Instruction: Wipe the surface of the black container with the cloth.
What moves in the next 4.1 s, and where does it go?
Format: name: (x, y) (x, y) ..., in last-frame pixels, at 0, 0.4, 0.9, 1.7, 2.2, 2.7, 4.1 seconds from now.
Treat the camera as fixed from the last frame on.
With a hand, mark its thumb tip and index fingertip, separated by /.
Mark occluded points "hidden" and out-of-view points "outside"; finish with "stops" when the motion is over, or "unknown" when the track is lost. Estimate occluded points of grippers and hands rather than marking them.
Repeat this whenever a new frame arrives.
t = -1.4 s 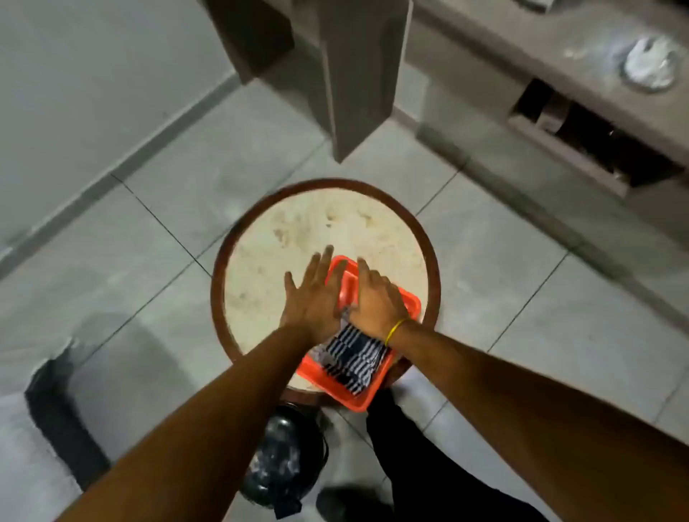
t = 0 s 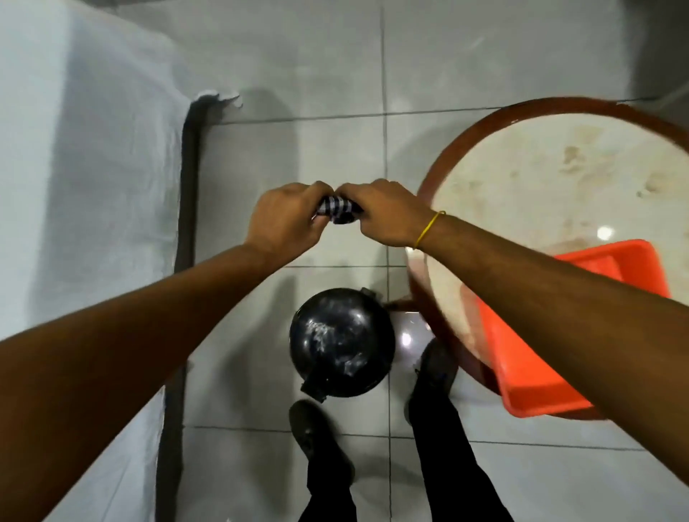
black and white checkered cloth: (338, 209) (338, 326) (330, 326) (326, 356) (354, 331) (322, 326) (342, 351)
left hand: (319, 213)/(321, 196) (322, 363)/(327, 341) (289, 357)/(309, 355) (278, 354)/(308, 357) (279, 349)/(299, 352) (277, 337)/(308, 341) (286, 345)/(301, 346)
right hand: (364, 215)/(343, 201) (340, 366)/(328, 334) (306, 324)/(319, 295) (321, 390)/(299, 378) (348, 309)/(372, 304) (295, 339)/(296, 315) (324, 330)/(362, 317)

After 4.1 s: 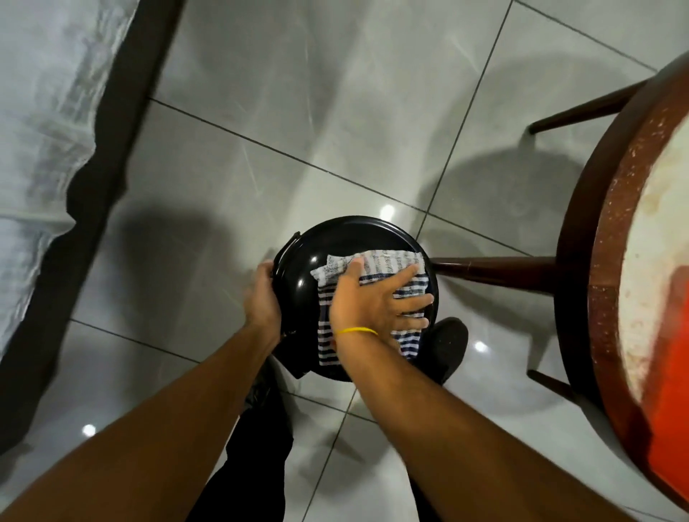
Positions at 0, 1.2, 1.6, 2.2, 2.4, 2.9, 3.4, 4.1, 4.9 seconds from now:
black and white checkered cloth: (369, 305) (322, 288) (325, 299) (332, 324) (335, 333) (397, 312) (352, 329) (392, 303) (336, 337)
left hand: (275, 263)/(290, 272) (271, 231)/(295, 264) (283, 236)/(302, 259) (305, 227)/(308, 261) (299, 227)/(302, 260) (293, 227)/(297, 255) (301, 230)/(297, 257) (306, 235)/(304, 256) (297, 231)/(297, 268)
right hand: (352, 263)/(411, 264) (282, 323)/(281, 278) (310, 354)/(275, 316) unknown

